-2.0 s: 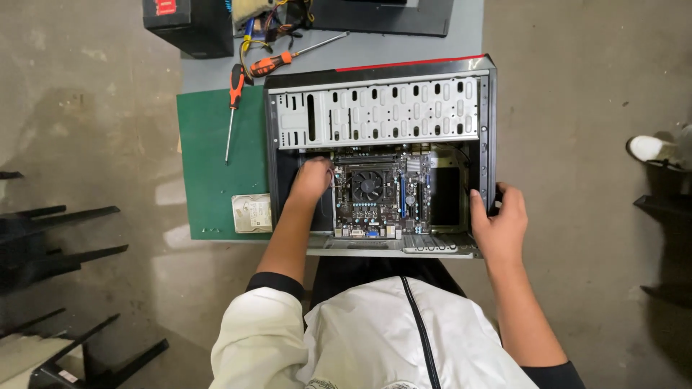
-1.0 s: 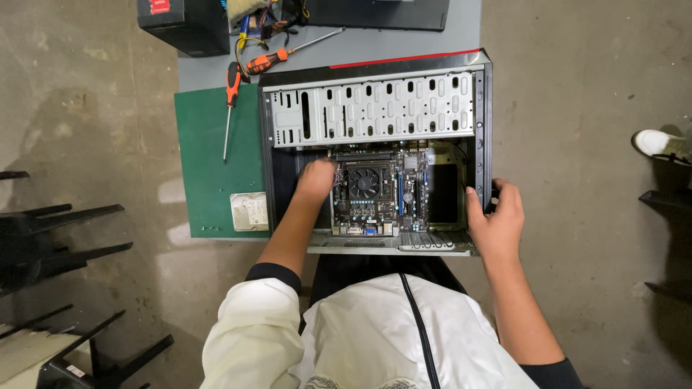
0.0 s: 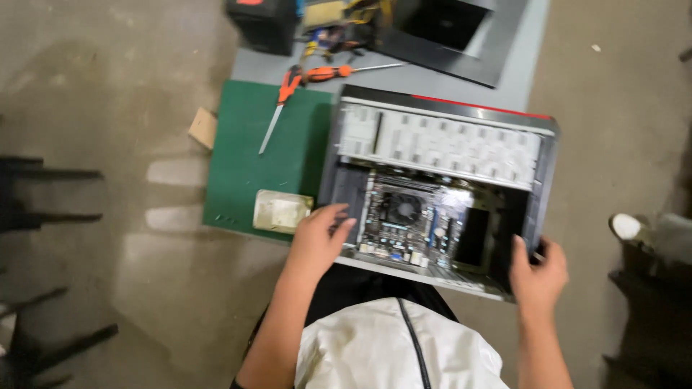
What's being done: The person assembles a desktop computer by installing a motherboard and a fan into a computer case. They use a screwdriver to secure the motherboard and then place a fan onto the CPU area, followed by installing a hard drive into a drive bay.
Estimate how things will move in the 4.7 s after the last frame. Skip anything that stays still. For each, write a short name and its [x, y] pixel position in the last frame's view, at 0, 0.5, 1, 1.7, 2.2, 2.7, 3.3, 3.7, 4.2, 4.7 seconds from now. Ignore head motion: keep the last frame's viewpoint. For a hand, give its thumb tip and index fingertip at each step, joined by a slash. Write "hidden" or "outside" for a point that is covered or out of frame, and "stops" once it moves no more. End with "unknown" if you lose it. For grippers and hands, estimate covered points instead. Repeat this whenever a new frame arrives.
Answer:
hard drive: [282, 212] [283, 210] [282, 210] [292, 207] [396, 222] [436, 239] [463, 239] [473, 232] [461, 235] [456, 240]
left hand: [350, 219]/[346, 204] [285, 240]/[280, 189] [286, 235]/[289, 189] [298, 218]/[324, 197] [374, 172]/[388, 180] [428, 184]/[423, 195] [481, 216]/[446, 210] [470, 275]/[473, 204] [493, 218]/[454, 233] [447, 246]/[465, 232]
right hand: [520, 239]/[539, 239] [526, 237]/[544, 236] [519, 238]/[540, 236] [334, 218]/[325, 184] [415, 243]/[413, 251] [447, 259]/[443, 271] [458, 259]/[472, 254] [490, 230]/[493, 230] [485, 232]/[466, 236] [458, 249]/[451, 245]

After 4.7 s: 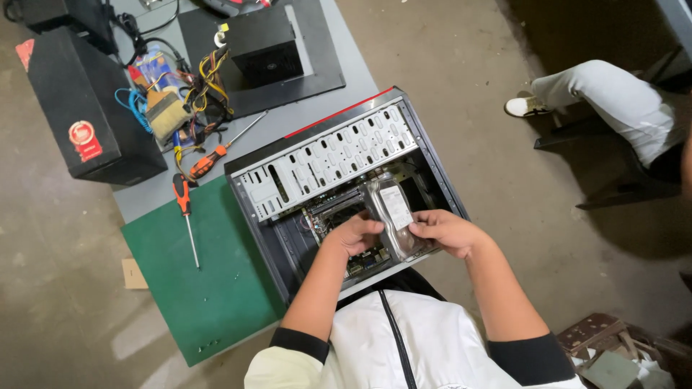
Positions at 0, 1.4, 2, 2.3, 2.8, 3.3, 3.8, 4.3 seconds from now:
hard drive: [396, 219] [404, 189] [404, 178] [402, 175] [401, 170] [394, 165] stops
left hand: [392, 229]/[399, 207] [413, 178]/[378, 181] [407, 181]/[386, 188] [367, 134]/[347, 108] [359, 123]/[346, 105] stops
right hand: [401, 225]/[397, 225] [409, 210]/[420, 203] [406, 196]/[417, 184] [399, 193]/[412, 183] [393, 179]/[406, 170] [383, 168]/[395, 169] [381, 169]/[397, 176] [381, 168]/[396, 176]

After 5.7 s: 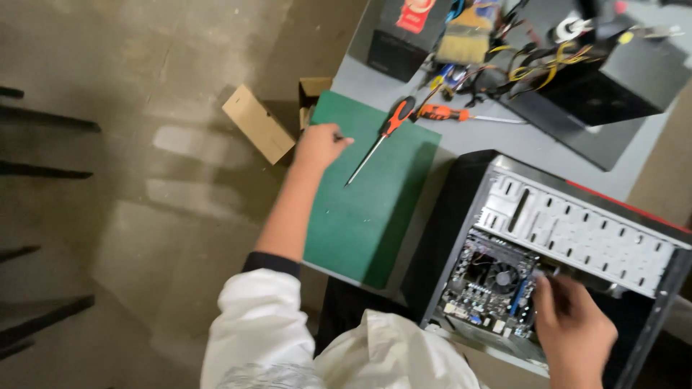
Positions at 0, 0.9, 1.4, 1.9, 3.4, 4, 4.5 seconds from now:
hard drive: hidden hidden hidden hidden hidden [592, 279] [605, 286]
large screwdriver with black and orange handle: [388, 131] [385, 138] [507, 227] [665, 342] outside outside outside
small metal screw: hidden hidden [366, 231] [525, 300] [689, 304] outside [684, 281]
left hand: [350, 143]/[339, 145] [324, 217]/[322, 219] [365, 237]/[360, 228] [514, 307]/[511, 274] [610, 310]/[573, 277] [604, 284]/[592, 251] [617, 288]/[603, 255]
right hand: [538, 280]/[546, 280] [382, 128]/[391, 133] [524, 221]/[528, 220] outside outside outside outside

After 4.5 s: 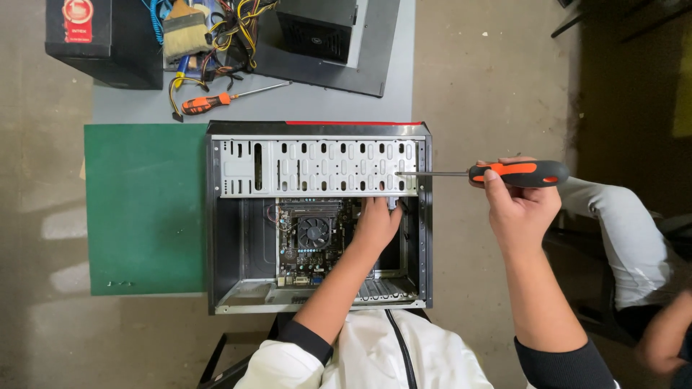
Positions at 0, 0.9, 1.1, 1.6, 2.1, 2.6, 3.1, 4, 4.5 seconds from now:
large screwdriver with black and orange handle: [481, 175] [438, 153] [442, 153] [442, 159] [438, 155] [432, 158] [429, 133] [431, 149] [440, 149]
left hand: [398, 201]/[382, 176] [415, 175]/[405, 154] [417, 168]/[415, 159] [415, 172]/[415, 159] [421, 167]/[422, 152] [421, 166]/[425, 156] [421, 158]/[419, 154] [415, 161]/[422, 164] [432, 157]/[434, 143]
right hand: [486, 169]/[497, 163] [432, 151]/[449, 147] [429, 157]/[456, 133] [439, 156]/[467, 134] [443, 141]/[479, 118] [446, 148]/[490, 130] [452, 139]/[501, 125] [479, 138]/[447, 125] [490, 161]/[445, 146]

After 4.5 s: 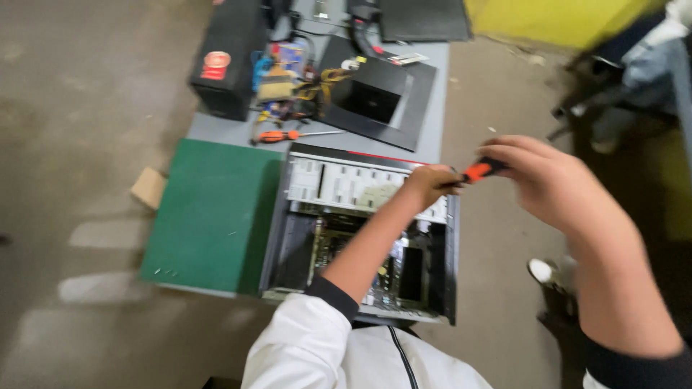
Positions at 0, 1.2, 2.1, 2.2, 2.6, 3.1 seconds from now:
large screwdriver with black and orange handle: [472, 175] [238, 152] [246, 152] stops
left hand: [461, 192]/[462, 183] [243, 175]/[239, 170] [177, 286]/[177, 270] [178, 279]/[175, 263] [255, 261]/[256, 241] [270, 259]/[259, 234]
right hand: [517, 166]/[487, 153] [471, 309]/[478, 289] [276, 237]/[275, 222] [287, 234]/[287, 220] [440, 274]/[479, 267] [456, 290]/[464, 283]

